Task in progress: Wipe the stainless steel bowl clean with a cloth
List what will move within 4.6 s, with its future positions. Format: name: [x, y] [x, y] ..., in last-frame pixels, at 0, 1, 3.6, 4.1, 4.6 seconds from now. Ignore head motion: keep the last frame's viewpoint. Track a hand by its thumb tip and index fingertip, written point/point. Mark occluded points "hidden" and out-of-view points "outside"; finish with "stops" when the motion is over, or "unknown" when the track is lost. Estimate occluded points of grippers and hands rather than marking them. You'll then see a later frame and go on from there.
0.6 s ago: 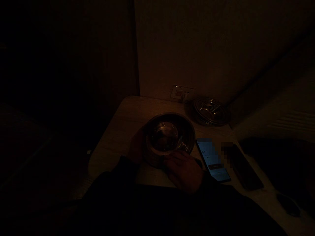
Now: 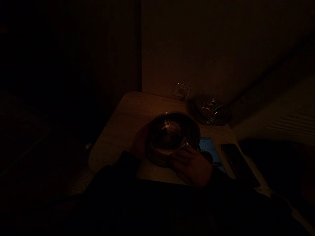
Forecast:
stainless steel bowl: [173, 139] [173, 140] hidden [166, 133] hidden
dark cloth: [193, 155] [194, 156] [162, 146] [179, 152] [178, 153]
right hand: [171, 167]/[168, 165] [171, 168]/[169, 166] [150, 155]/[146, 140] [160, 157]/[155, 151] [162, 156]/[157, 152]

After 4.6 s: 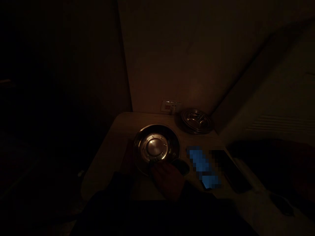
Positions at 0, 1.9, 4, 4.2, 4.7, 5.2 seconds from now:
dark cloth: [170, 166] [154, 148] [166, 161] [153, 153] [173, 164] [157, 162]
right hand: [155, 171]/[150, 169] [152, 147]/[151, 136] [150, 173]/[146, 160] [140, 165]/[138, 150] [155, 179]/[153, 171] [143, 179]/[140, 160]

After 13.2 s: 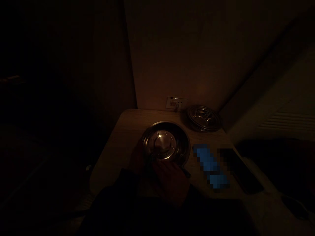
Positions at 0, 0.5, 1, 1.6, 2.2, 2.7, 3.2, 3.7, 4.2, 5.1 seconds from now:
dark cloth: [165, 165] [160, 160] [164, 161] [172, 163] [161, 156] [161, 156] [160, 154] [161, 155] [162, 157] [176, 164]
right hand: [154, 176]/[152, 163] [146, 169]/[144, 157] [150, 171]/[148, 161] [154, 172]/[153, 160] [148, 167]/[148, 154] [149, 166]/[148, 155] [146, 166]/[146, 153] [145, 169]/[145, 155] [146, 170]/[145, 159] [161, 170]/[157, 164]

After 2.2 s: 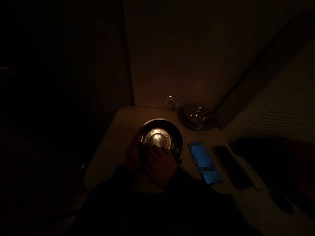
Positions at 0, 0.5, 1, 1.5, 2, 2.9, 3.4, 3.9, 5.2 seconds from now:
dark cloth: [157, 153] [158, 153] [156, 151] [158, 152] [159, 154] [172, 160] [169, 160] [156, 154] [170, 158]
left hand: [141, 138]/[144, 137] [137, 135]/[143, 138] [137, 135]/[143, 138] [136, 134]/[143, 139] [136, 135]/[142, 139] [143, 136]/[146, 131] [138, 135]/[145, 131] unknown
right hand: [145, 163]/[145, 151] [145, 163]/[145, 152] [143, 162]/[143, 150] [142, 165]/[141, 152] [142, 166]/[141, 155] [158, 166]/[154, 160] [152, 170]/[151, 160] [140, 165]/[139, 152] [152, 169]/[151, 158]

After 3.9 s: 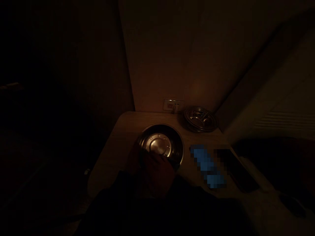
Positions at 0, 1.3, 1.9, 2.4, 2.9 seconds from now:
dark cloth: [157, 159] [171, 162] [175, 164] [154, 154] [174, 163]
right hand: [142, 170]/[141, 157] [153, 174]/[152, 163] [158, 176]/[157, 171] [141, 166]/[141, 152] [159, 177]/[157, 168]

